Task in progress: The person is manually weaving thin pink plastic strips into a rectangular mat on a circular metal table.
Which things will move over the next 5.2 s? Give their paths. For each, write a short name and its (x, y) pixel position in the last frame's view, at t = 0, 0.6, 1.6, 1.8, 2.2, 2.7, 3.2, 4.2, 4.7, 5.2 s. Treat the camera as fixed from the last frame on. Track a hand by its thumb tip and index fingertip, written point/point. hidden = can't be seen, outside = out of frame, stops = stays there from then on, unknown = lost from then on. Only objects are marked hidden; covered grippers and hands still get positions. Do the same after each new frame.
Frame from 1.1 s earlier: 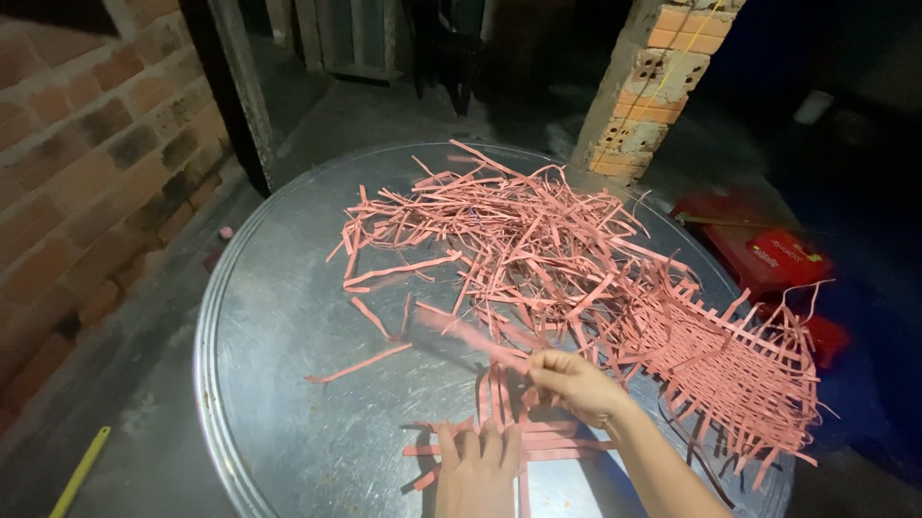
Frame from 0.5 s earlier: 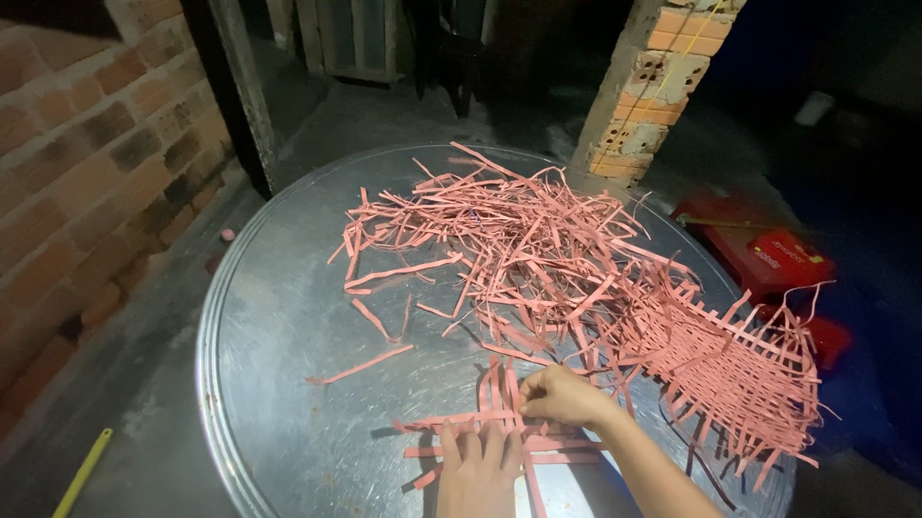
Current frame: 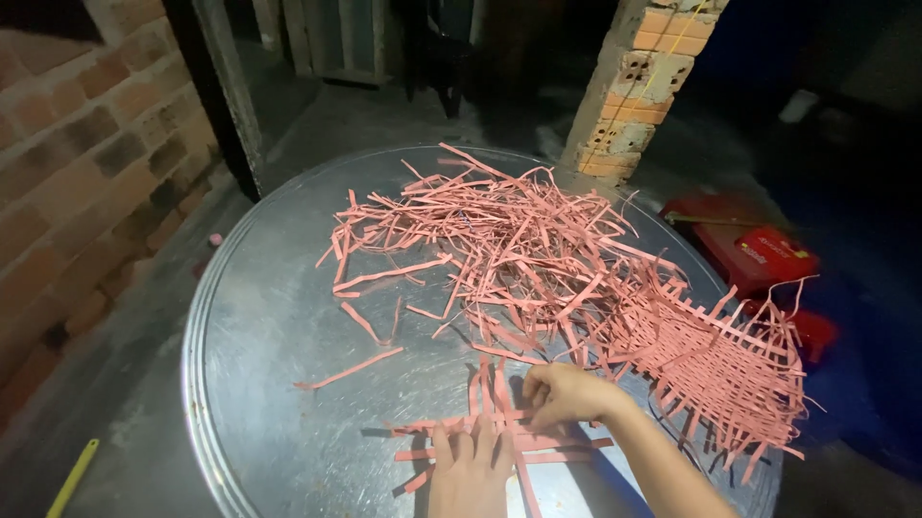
left hand: (496, 459)/(504, 435) (496, 458)/(502, 437) (509, 470)/(509, 444) (505, 466)/(506, 444) (490, 457)/(504, 439) (493, 464)/(506, 444) (494, 465)/(510, 440) (500, 469)/(508, 445) (500, 467)/(515, 436) (492, 461)/(498, 460)
right hand: (537, 427)/(530, 403) (549, 421)/(546, 419) (509, 495)/(506, 422) (509, 496)/(507, 423) (518, 396)/(522, 399) (498, 390)/(518, 390) (513, 417)/(519, 391) (508, 483)/(512, 430) (497, 413)/(487, 417) (487, 427)/(491, 422)

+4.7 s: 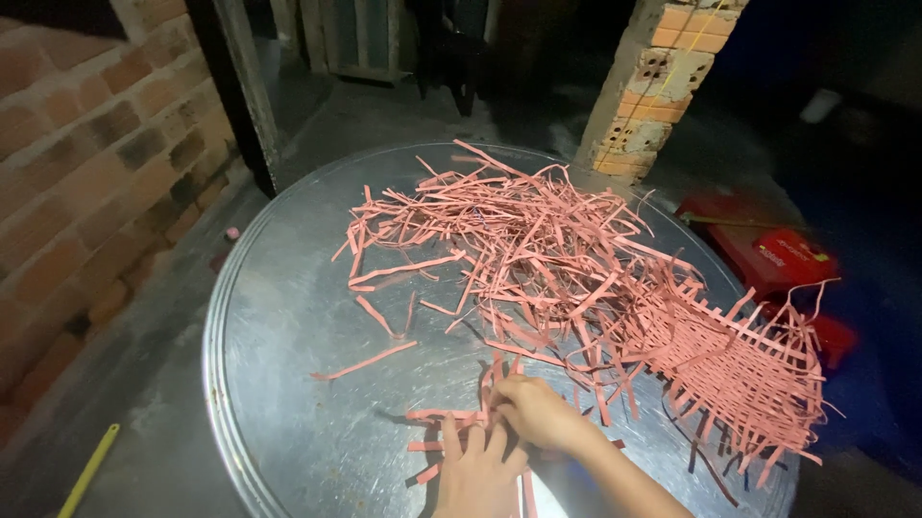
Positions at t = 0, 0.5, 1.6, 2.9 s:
thin pink plastic strip: (486, 416) (490, 411) (536, 392) (488, 410)
left hand: (511, 462)/(527, 432) (504, 455)/(510, 455) (507, 461)/(511, 451) (507, 464)/(515, 448)
right hand: (509, 408)/(499, 411) (499, 422)/(503, 417) (512, 408)/(515, 407) (512, 404)/(498, 382)

